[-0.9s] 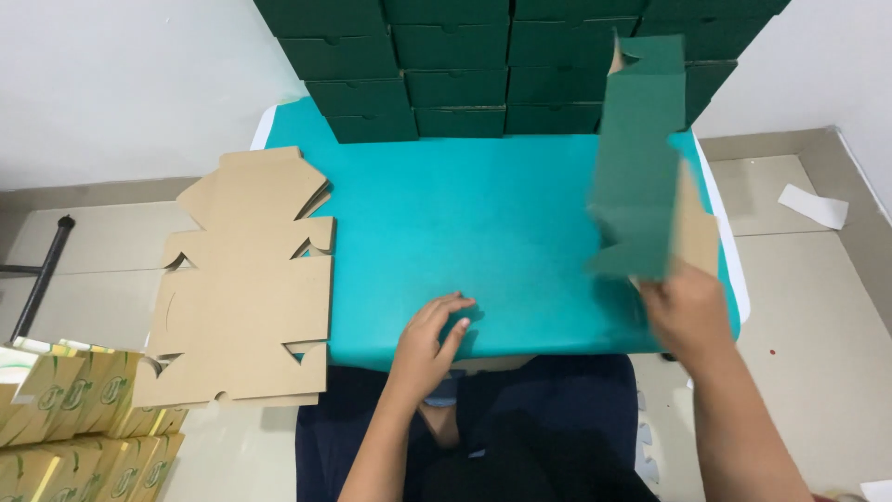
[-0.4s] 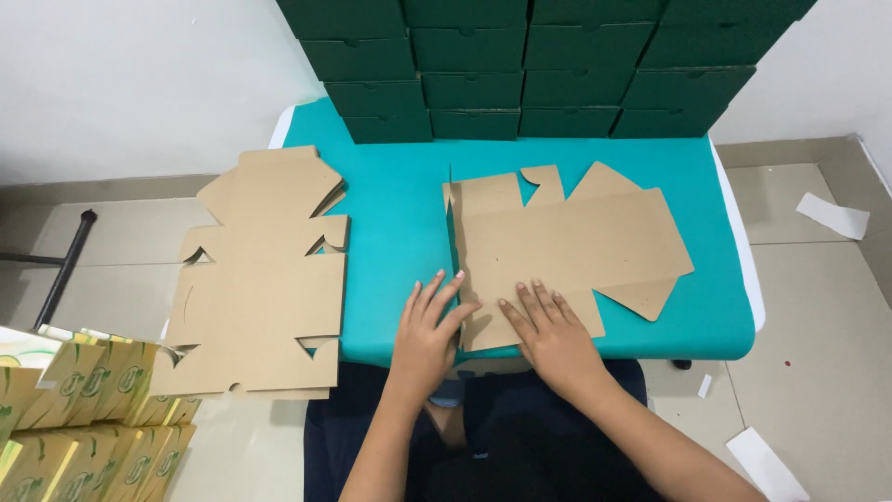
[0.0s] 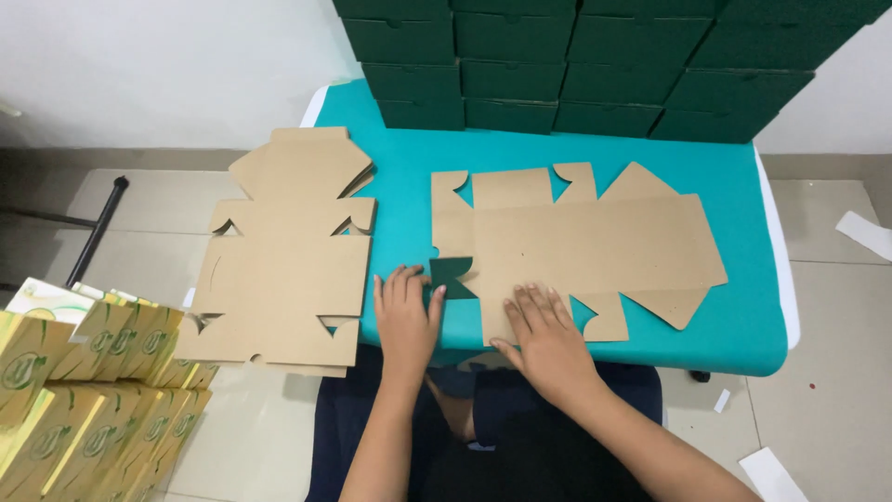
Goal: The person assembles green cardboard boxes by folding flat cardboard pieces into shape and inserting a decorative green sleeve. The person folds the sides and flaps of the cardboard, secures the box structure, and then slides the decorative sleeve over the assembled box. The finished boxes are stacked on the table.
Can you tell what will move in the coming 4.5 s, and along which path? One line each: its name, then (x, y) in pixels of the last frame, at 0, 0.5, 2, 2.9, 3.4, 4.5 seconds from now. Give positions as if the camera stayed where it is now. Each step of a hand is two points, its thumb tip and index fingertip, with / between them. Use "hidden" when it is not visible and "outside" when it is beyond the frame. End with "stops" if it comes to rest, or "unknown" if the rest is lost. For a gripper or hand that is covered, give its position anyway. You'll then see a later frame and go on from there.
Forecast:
green and brown die-cut cardboard box blank: (569, 248) (567, 249) (565, 250) (559, 263) (558, 265) (545, 249)
left hand: (442, 288)/(430, 287) (459, 324)/(461, 296) (470, 334)/(461, 299) (462, 344)/(461, 299) (466, 342)/(460, 299) (554, 365)/(534, 304)
right hand: (493, 344)/(505, 304) (471, 349)/(469, 294) (491, 350)/(480, 302) (520, 297)/(521, 262) (483, 330)/(470, 301) (566, 299)/(585, 252)

